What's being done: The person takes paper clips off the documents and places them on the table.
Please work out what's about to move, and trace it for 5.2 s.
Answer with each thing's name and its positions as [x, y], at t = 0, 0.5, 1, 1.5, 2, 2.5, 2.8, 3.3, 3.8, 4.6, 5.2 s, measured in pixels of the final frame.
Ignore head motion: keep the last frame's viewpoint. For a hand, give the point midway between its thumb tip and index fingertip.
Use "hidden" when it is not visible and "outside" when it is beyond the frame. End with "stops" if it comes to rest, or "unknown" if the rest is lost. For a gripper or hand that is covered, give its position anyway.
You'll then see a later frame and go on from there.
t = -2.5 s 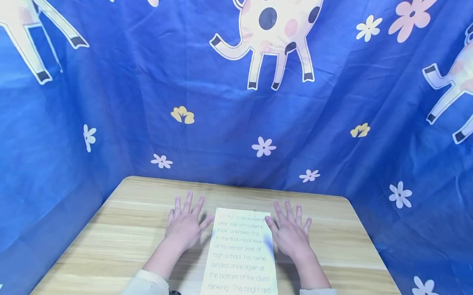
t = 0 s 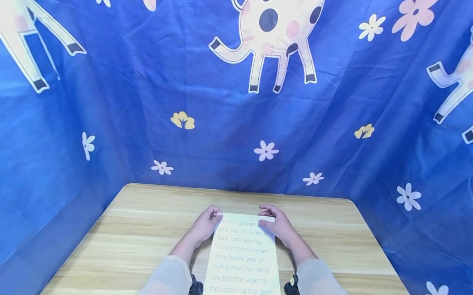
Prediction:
red paper clip: [259, 217] [259, 219] [259, 219] [259, 219] [260, 218] [261, 215] [263, 215] [271, 215] [287, 217] [296, 224] [297, 225]
right hand: [247, 215] [246, 219] [245, 220] [246, 220] [246, 218] [248, 217] [250, 217] [258, 216] [275, 218] [285, 227] [285, 226]

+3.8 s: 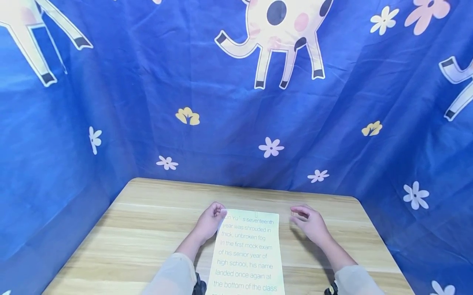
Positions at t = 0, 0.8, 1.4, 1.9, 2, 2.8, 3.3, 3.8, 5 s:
red paper clip: [291, 214] [301, 221] stops
right hand: [279, 215] [288, 224] [289, 223] [290, 217] [294, 212] [293, 191] [249, 204] [244, 212] [243, 215]

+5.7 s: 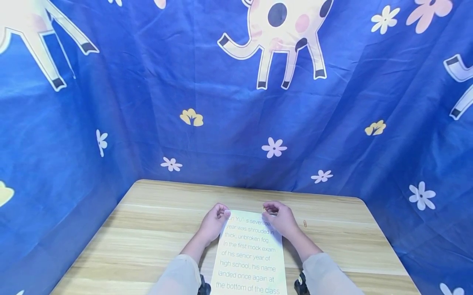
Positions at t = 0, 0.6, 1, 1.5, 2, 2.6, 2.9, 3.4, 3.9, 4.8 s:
yellow paper clip: [265, 210] [276, 207] [290, 209] [303, 211] [312, 212] [316, 218] [314, 221] stops
right hand: [251, 211] [263, 208] [277, 210] [291, 212] [300, 213] [304, 221] [303, 223] [301, 227] [300, 226] [300, 223]

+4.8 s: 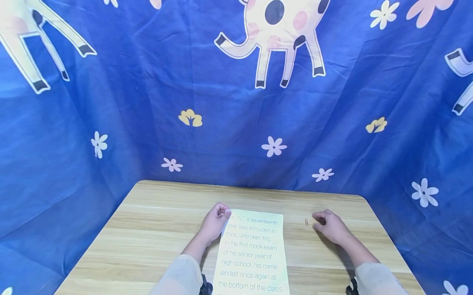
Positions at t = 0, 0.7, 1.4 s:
right hand: [301, 221] [302, 215] [291, 233]

